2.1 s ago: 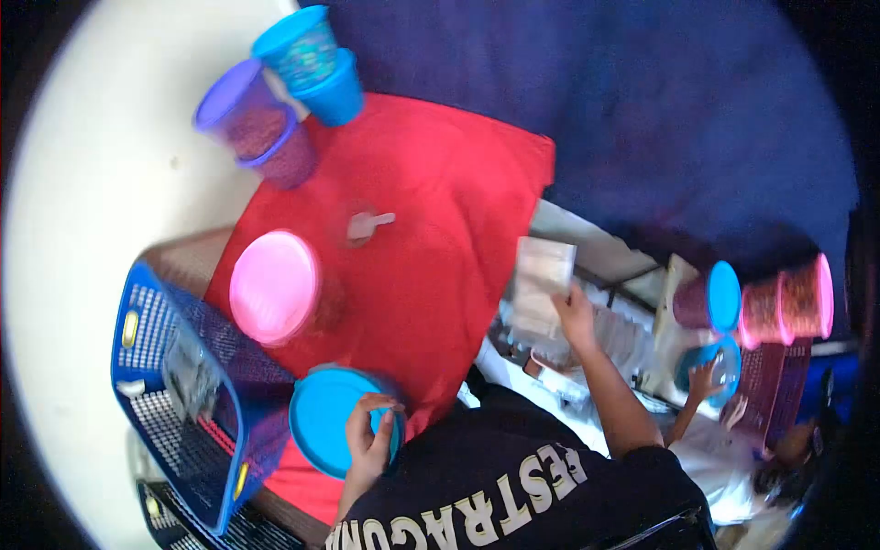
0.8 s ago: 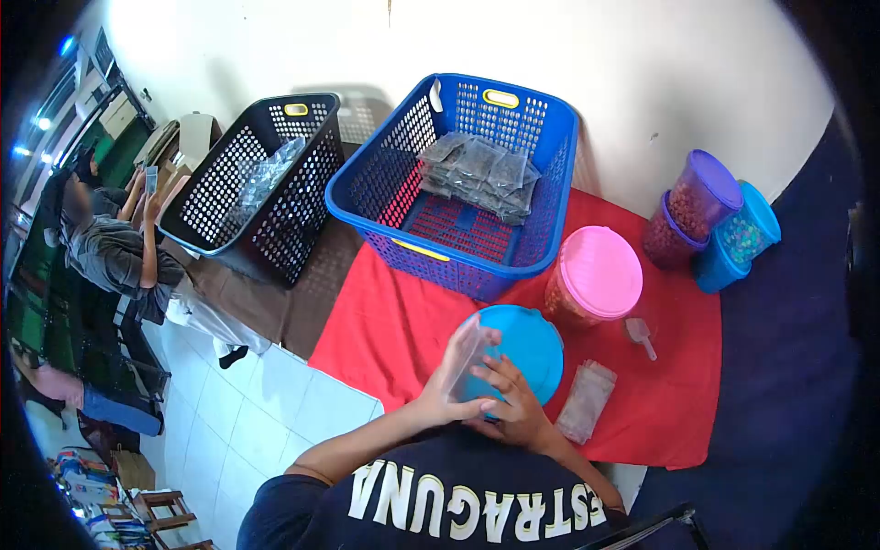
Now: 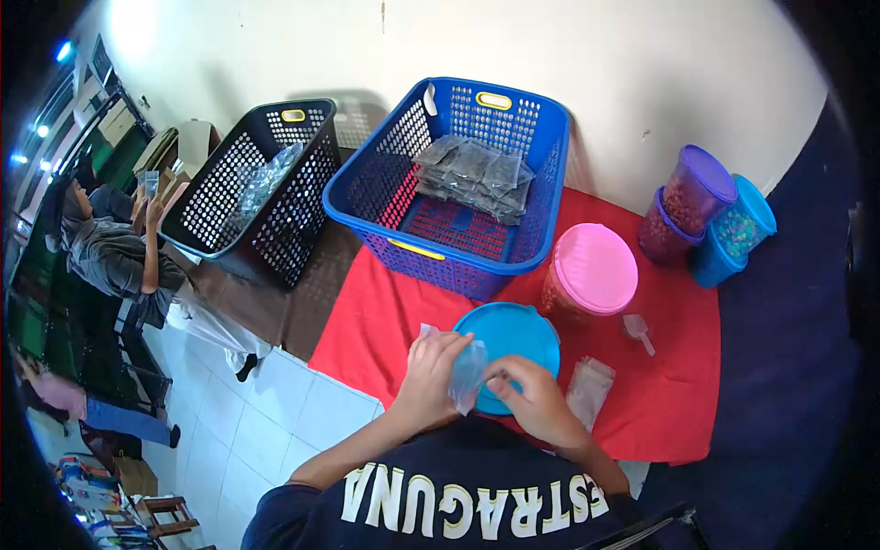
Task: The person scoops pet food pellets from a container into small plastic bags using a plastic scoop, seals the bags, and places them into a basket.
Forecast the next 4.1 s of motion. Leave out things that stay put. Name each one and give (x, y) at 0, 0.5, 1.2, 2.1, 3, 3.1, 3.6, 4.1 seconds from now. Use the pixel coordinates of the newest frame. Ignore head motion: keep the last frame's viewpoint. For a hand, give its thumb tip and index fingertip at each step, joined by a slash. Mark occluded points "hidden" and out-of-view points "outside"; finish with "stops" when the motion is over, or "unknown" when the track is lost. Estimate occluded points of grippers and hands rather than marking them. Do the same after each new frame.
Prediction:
small clear zip bag: (461, 371) (462, 366) (443, 368) (428, 372) (449, 365) (444, 366) (438, 361) (435, 353)
round blue lid: (505, 357) (505, 357) (505, 357) (503, 357) (595, 264) stops
translucent plastic scoop: (638, 331) (638, 331) (638, 331) (638, 331) (638, 331) (638, 331) (638, 330) (545, 370)
left hand: (472, 391)/(472, 336) (474, 384)/(469, 331) (484, 410)/(489, 348) (455, 387)/(450, 357) (466, 375)/(451, 344) (461, 376)/(445, 347) (454, 370)/(436, 345) (453, 360)/(436, 344)
right hand: (494, 385)/(495, 388) (567, 439)/(463, 532) (487, 392)/(491, 384) (497, 409)/(507, 400) (589, 307)/(596, 299) (610, 310)/(623, 301) (654, 344)/(649, 355) (584, 393)/(588, 390)

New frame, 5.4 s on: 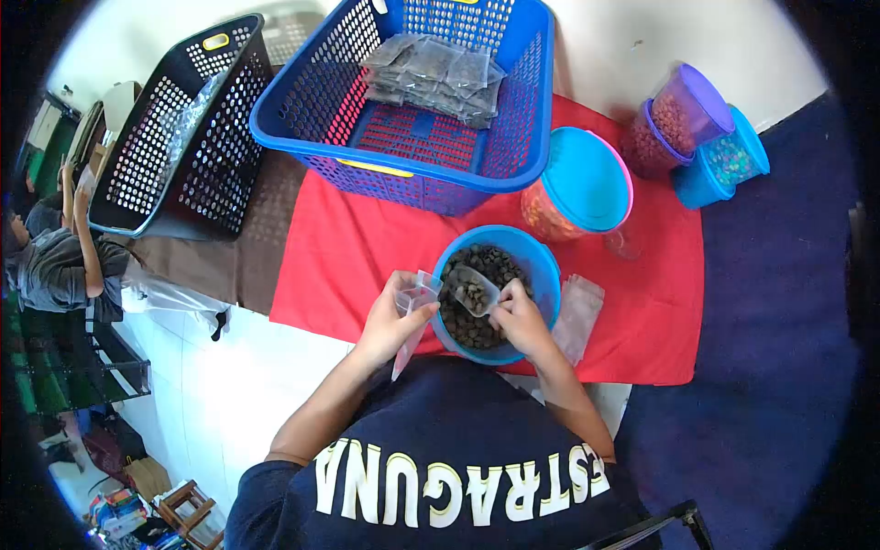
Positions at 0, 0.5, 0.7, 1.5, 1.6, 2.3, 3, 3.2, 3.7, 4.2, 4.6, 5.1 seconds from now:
small clear zip bag: (414, 311) (414, 308) (427, 303) (421, 321) (425, 319) (427, 318) (422, 320) (423, 321) (429, 320) (427, 325) (429, 326) (435, 331)
translucent plastic scoop: (480, 293) (501, 290) (516, 295) (517, 309) (518, 308) (517, 308) (512, 307) (512, 308) (517, 305) (515, 310) (519, 310) (522, 319)
left hand: (435, 305)/(423, 284) (436, 311)/(413, 278) (451, 322)/(431, 271) (476, 337)/(470, 285) (477, 333)/(471, 280) (476, 334)/(471, 280) (471, 338)/(468, 283) (473, 337)/(470, 284) (481, 336)/(480, 282) (475, 340)/(479, 289) (477, 340)/(477, 290) (483, 343)/(483, 292)
right hand: (491, 308)/(499, 299) (531, 306)/(526, 299) (552, 307)/(543, 301) (548, 307)/(558, 304) (549, 304)/(560, 300) (549, 302)/(560, 298) (543, 303)/(556, 299) (542, 303)/(555, 299) (545, 299)/(560, 295) (542, 309)/(558, 305) (548, 308)/(563, 307) (556, 318)/(574, 317)

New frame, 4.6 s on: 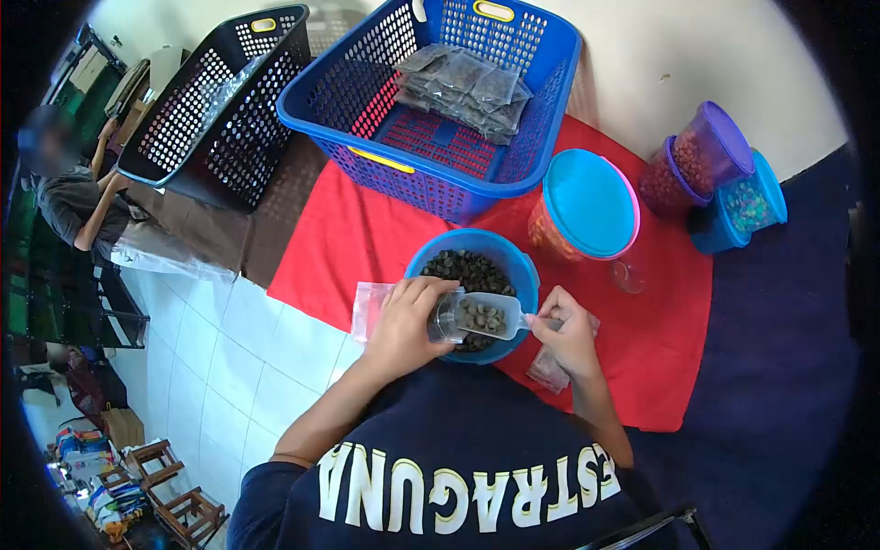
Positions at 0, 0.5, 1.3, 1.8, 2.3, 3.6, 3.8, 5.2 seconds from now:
small clear zip bag: (403, 313) (408, 320) (417, 321) (412, 323) (431, 335) (398, 310) (402, 312) (395, 328)
translucent plastic scoop: (498, 318) (498, 325) (498, 327) (486, 331) (467, 348) (455, 290) (446, 303) (479, 319)
left hand: (449, 338)/(455, 286) (455, 343)/(461, 289) (459, 341)/(457, 287) (470, 340)/(463, 285) (477, 360)/(486, 316) (419, 317)/(389, 286) (423, 317)/(391, 284) (435, 343)/(432, 286)
right hand: (526, 319)/(542, 320) (532, 329)/(551, 331) (523, 344)/(547, 351) (508, 340)/(524, 330) (482, 358)/(488, 350) (464, 317)/(464, 291) (453, 327)/(457, 298) (504, 318)/(505, 303)

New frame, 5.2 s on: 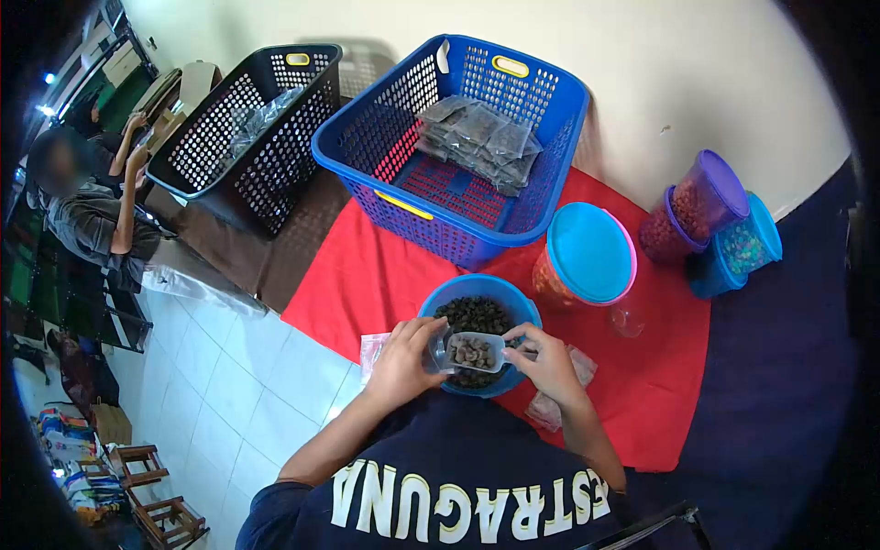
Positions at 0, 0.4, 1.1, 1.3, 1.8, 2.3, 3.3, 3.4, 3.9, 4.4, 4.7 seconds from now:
small clear zip bag: (407, 356) (407, 357) (409, 357) (410, 357) (442, 342) (504, 347) (449, 326) (450, 332) (403, 306) stops
translucent plastic scoop: (484, 353) (484, 355) (485, 353) (487, 353) (515, 346) (548, 355) (519, 349) (525, 343) (544, 341) stops
left hand: (442, 372)/(444, 321) (442, 374)/(446, 322) (447, 376)/(450, 324) (449, 375)/(454, 324) (486, 363)/(498, 311) (519, 367)/(543, 316) (435, 314)/(448, 258) (427, 302)/(443, 256) (455, 348)/(475, 305) (442, 338)/(458, 307) (446, 345)/(466, 304)
right hand: (506, 352)/(508, 340) (505, 353)/(511, 347) (507, 354)/(518, 353) (507, 353)/(520, 352) (533, 349)/(551, 347) (568, 356)/(585, 351) (546, 374)/(542, 365) (547, 370)/(547, 363) (558, 368)/(561, 363) stops

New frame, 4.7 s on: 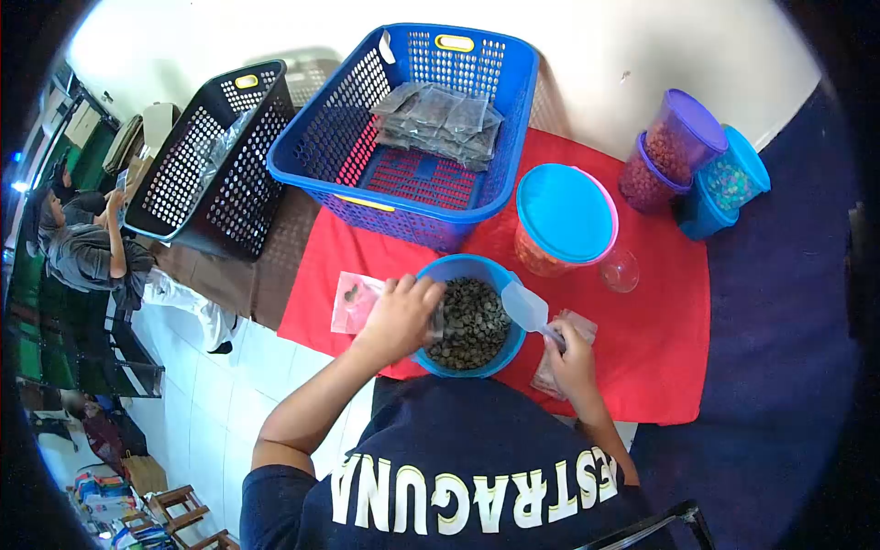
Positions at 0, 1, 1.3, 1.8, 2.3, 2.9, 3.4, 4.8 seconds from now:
small clear zip bag: (378, 307) (447, 346) (450, 377) (453, 349) (338, 308) (408, 323) (398, 327) (377, 324)
round blue lid: (565, 213) (565, 213) (565, 213) (565, 213) (565, 213) (565, 213) (565, 213) (469, 320)
translucent plastic scoop: (529, 311) (523, 345) (494, 355) (487, 360) (517, 316) (625, 284) (617, 282) (619, 281)
left hand: (430, 332)/(440, 289) (459, 371)/(472, 309) (487, 383)/(515, 331) (465, 374)/(511, 332) (352, 328)/(357, 274) (427, 364)/(402, 297) (419, 355)/(393, 306) (394, 337)/(364, 299)
right hand: (549, 337)/(552, 330) (584, 357)/(573, 345) (530, 358)/(521, 346) (535, 335)/(532, 324) (556, 335)/(559, 327) (627, 291)/(624, 292) (621, 296)/(624, 299) (509, 379)/(503, 375)

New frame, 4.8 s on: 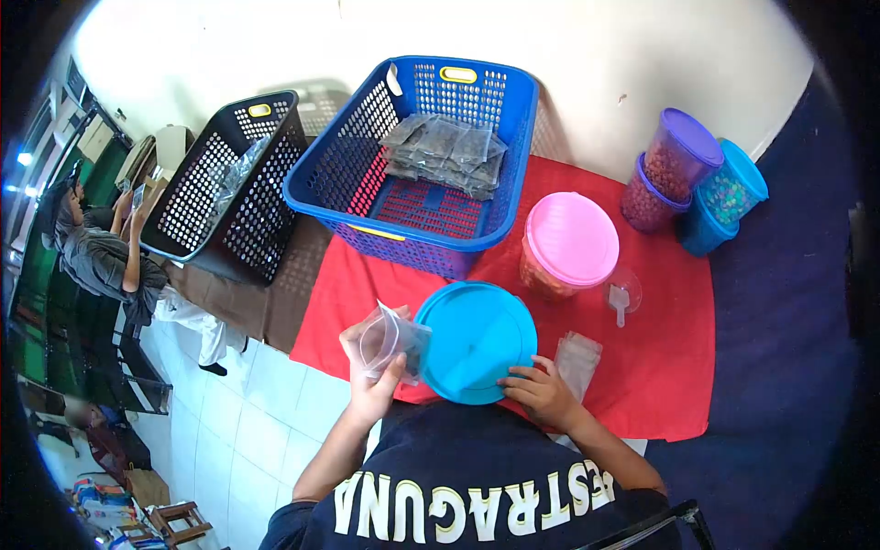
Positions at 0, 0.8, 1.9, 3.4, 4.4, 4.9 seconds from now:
small clear zip bag: (389, 344) (387, 337) (393, 336) (469, 368) stops
left hand: (405, 357)/(377, 321) (366, 334)/(355, 306) (373, 333)/(361, 304) (435, 357)/(444, 357) (455, 366)/(453, 361) (446, 358)/(442, 360)
right hand: (514, 398)/(509, 394) (527, 389)/(519, 382) (603, 455)/(540, 421) (497, 357)/(500, 353) (477, 370)/(484, 364) (483, 362)/(486, 354)

